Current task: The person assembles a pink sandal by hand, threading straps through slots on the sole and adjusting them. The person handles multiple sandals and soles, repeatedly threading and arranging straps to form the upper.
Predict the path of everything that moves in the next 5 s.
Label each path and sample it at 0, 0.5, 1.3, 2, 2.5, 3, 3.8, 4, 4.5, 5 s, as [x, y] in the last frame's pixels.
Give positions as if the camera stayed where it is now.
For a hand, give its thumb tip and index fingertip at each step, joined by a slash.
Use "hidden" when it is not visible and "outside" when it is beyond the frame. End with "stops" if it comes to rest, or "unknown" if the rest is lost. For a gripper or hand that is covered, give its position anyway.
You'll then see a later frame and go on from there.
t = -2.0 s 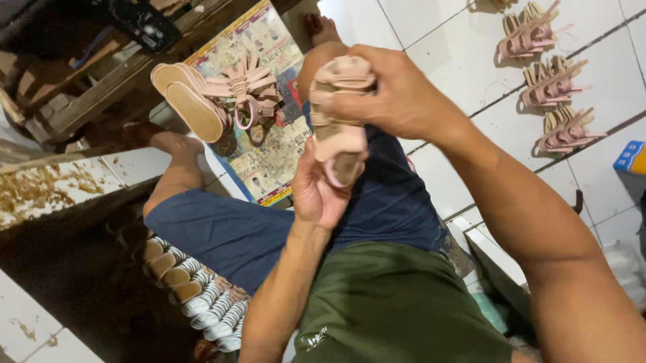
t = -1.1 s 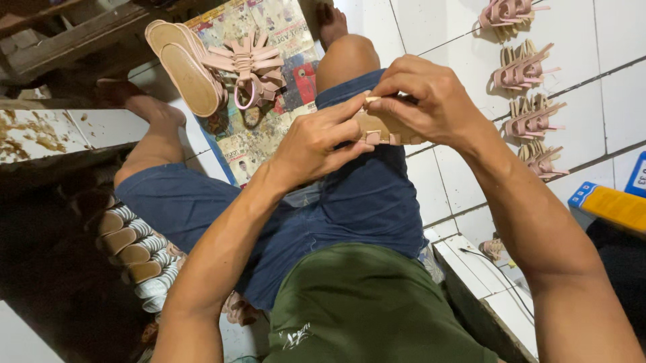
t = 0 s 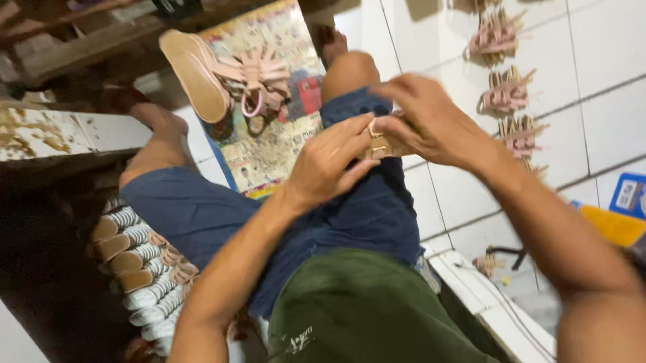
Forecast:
pink strappy sandal: [389, 139] [349, 95] [322, 151] [311, 216] [324, 212] [295, 210] [210, 207] [204, 213] [215, 206] [229, 200]
left hand: [374, 162]/[368, 134] [340, 147]/[304, 85] [314, 159]/[311, 132] [300, 201]/[306, 196] [315, 196]/[313, 192] [269, 211]/[287, 172] [190, 213]/[189, 174] [177, 216]/[190, 178] [197, 208]/[200, 171] [208, 199]/[215, 164]
right hand: [388, 116]/[385, 88] [367, 134]/[346, 94] [339, 155]/[323, 136] [314, 200]/[302, 181] [326, 190]/[319, 184] [323, 160]/[313, 145] [362, 69]/[357, 94] [365, 67]/[360, 83] [351, 76]/[347, 85] [349, 76]/[344, 84]

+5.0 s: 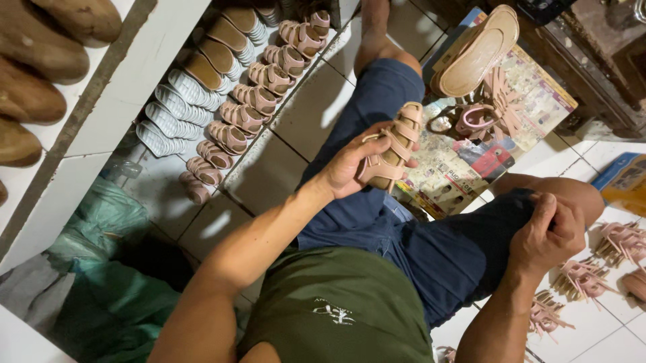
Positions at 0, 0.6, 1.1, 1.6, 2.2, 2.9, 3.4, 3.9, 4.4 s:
pink strappy sandal: [394, 147] [407, 153] [389, 147] [401, 145] [288, 135] [215, 158] hidden hidden hidden
left hand: [394, 130]/[419, 116] [407, 140]/[428, 121] [382, 132]/[409, 121] [390, 133]/[418, 119] [274, 122]/[292, 114] [205, 118]/[197, 122] [207, 130]/[189, 132] [333, 55]/[326, 35] [494, 67]/[498, 26]
right hand: [554, 195]/[538, 192] [554, 196]/[539, 190] [552, 195]/[535, 196] [568, 201]/[550, 197] [592, 204]/[565, 209] [522, 220]/[512, 225] [436, 198]/[439, 194] [419, 145]/[428, 131] [427, 140]/[437, 130]

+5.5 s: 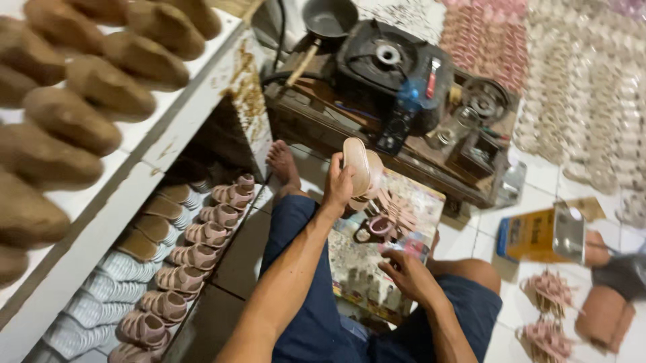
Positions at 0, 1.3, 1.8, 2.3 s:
pink sandal sole: [355, 166] [286, 293] stops
left hand: [362, 146]/[359, 128] [247, 279]/[252, 259] [12, 133]/outside unknown
right hand: [374, 261]/[377, 255] [368, 274]/[371, 257] [379, 282]/[382, 273] [377, 289]/[378, 278]

